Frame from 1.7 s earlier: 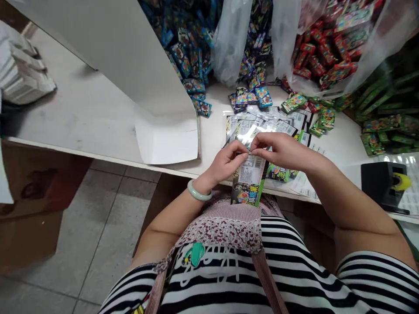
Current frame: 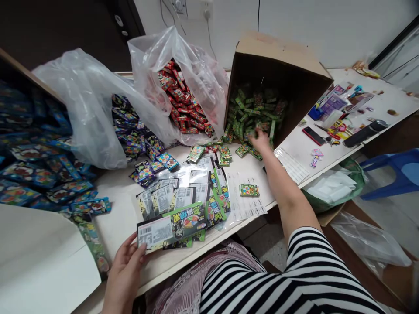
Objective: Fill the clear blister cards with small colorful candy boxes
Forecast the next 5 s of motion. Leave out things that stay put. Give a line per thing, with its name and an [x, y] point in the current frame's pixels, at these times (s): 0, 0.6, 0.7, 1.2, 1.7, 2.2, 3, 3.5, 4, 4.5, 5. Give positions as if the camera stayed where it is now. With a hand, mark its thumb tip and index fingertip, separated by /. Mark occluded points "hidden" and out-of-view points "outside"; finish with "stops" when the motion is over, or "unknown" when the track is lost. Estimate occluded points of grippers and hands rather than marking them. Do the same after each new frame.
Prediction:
clear blister card with black and green backing: [174, 227] [176, 233] [176, 234] [173, 238] [174, 218] [175, 215] [167, 223] [174, 228] [168, 224] [166, 231] [165, 227]
green candy box: hidden hidden hidden [226, 158] [210, 183] [211, 183] [206, 194] [196, 211] hidden hidden hidden
left hand: [150, 240]/[139, 231] [152, 245]/[143, 236] [152, 246]/[143, 236] [154, 248]/[142, 239] [149, 245]/[134, 236] [185, 229]/[176, 202] [178, 239]/[160, 209] [183, 245]/[168, 211] [180, 237]/[159, 209] [173, 245]/[150, 215] [170, 241]/[149, 212]
right hand: [252, 136]/[255, 130] [267, 119]/[269, 117] [262, 123]/[264, 123] [228, 157]/[226, 151] [209, 181]/[216, 171] [215, 186]/[221, 182] [207, 213]/[194, 187] [201, 227]/[179, 207] [189, 175]/[185, 169] [184, 95]/[194, 90] [187, 121]/[193, 112]

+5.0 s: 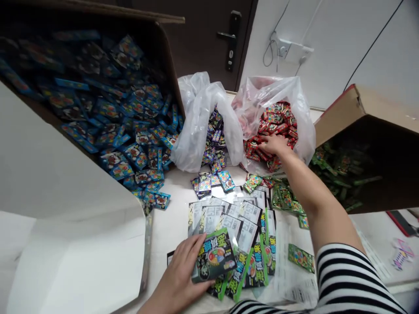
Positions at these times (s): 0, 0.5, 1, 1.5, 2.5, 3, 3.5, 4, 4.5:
clear blister card with black and green backing: [209, 257] [206, 257] [205, 255] [209, 256] [198, 265] [209, 258] [216, 269] [218, 266] [209, 261]
red candy box: hidden hidden hidden [262, 165] [254, 237] [261, 239] [252, 270] hidden hidden
left hand: [206, 274]/[206, 234] [203, 272]/[202, 235] [203, 270]/[201, 233] [211, 277]/[207, 235] [205, 293]/[193, 245] [214, 280]/[208, 236] [218, 294]/[217, 245] [221, 288]/[215, 241] [217, 288]/[205, 241]
right hand: [257, 146]/[264, 139] [259, 125]/[265, 123] [254, 130]/[258, 123] [258, 170]/[259, 166] [255, 246]/[251, 228] [260, 257]/[255, 230] [259, 286]/[243, 266] [246, 283]/[239, 261] [225, 183]/[231, 169]

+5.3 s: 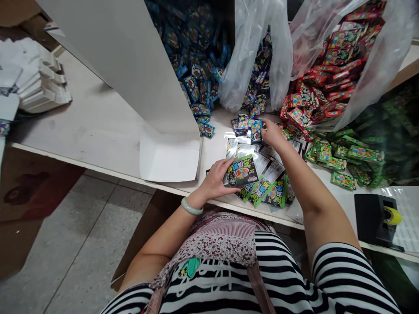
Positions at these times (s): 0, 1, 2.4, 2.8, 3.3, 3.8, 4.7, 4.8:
purple candy box: [256, 131] [263, 165] hidden hidden hidden hidden hidden hidden
blue candy box: [262, 128] [262, 128] [262, 128] [262, 128] [261, 130] [265, 171] [265, 176] [265, 181]
right hand: [261, 128]/[260, 119] [263, 173]/[262, 159] [263, 192]/[255, 164] [265, 149]/[260, 143] [262, 129]/[267, 119] [264, 171]/[271, 158] [267, 177]/[263, 165] [266, 180]/[260, 168]

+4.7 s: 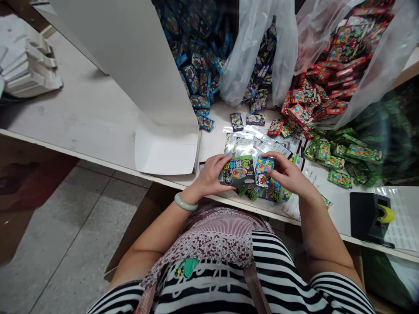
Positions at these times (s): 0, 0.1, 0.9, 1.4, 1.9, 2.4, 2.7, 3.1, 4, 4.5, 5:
clear blister card with black and green backing: [234, 171] [237, 174] [248, 178] [243, 193] [240, 196] [238, 196] [239, 197] [245, 195] [249, 195] [240, 196] [239, 195]
left hand: [236, 190]/[235, 157] [236, 191]/[237, 158] [242, 175]/[238, 149] [240, 181]/[241, 166] [240, 174]/[239, 172] [237, 174]/[237, 178] [236, 179]/[238, 175] [236, 174]/[235, 172] [245, 174]/[242, 172] [241, 174]/[240, 174] [245, 176]/[241, 173]
right hand: [266, 173]/[263, 160] [265, 175]/[259, 163] [265, 168]/[278, 155] [259, 175]/[256, 174] [251, 177]/[256, 176] [250, 177]/[253, 179] [251, 181]/[249, 179] [286, 175]/[284, 166] [304, 179]/[305, 181] [248, 171]/[250, 170] [245, 171]/[249, 170]

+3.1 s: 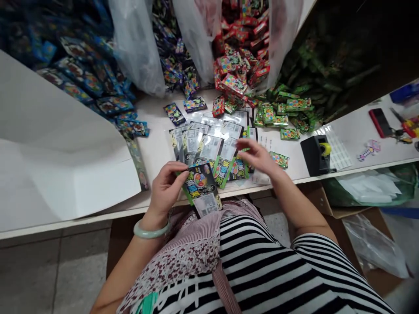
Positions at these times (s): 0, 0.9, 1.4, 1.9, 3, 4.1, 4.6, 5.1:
clear blister card with black and green backing: [204, 189] [205, 188] [188, 196] [189, 195] [89, 156] hidden [99, 155] [85, 158]
left hand: [187, 172]/[185, 170] [196, 169]/[193, 168] [190, 171]/[190, 170] [196, 170]/[191, 169] [96, 162]/[98, 145] unknown
right hand: [240, 151]/[236, 144] [253, 149]/[254, 150] [196, 164]/[196, 162] [195, 165]/[198, 162] [187, 176]/[191, 172] [145, 189]/[151, 184] [146, 189]/[145, 185] [211, 146]/[213, 128]

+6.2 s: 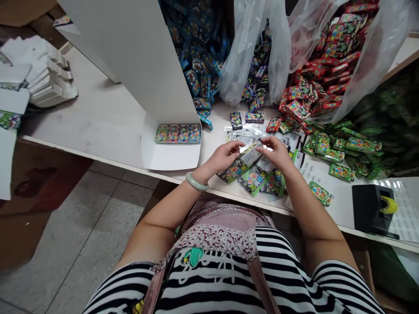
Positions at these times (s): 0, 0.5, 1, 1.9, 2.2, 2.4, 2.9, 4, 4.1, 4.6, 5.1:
clear blister card with black and green backing: [241, 163] [243, 160] [239, 154] [239, 181] [236, 189] [237, 188] [233, 190] [257, 186] stops
left hand: [238, 154]/[245, 147] [235, 159]/[244, 148] [229, 150]/[230, 143] [239, 169]/[238, 151] [236, 166]/[237, 167] [240, 166]/[240, 159] [242, 166]/[238, 168] [240, 166]/[238, 164] stops
right hand: [254, 148]/[258, 142] [254, 152]/[248, 153] [241, 159]/[243, 154] [257, 169]/[265, 154] [259, 170]/[259, 172] [259, 168]/[261, 164] [249, 168]/[255, 171] [314, 166]/[310, 163] [318, 168]/[314, 165] [312, 170]/[311, 165] [322, 168]/[324, 172]

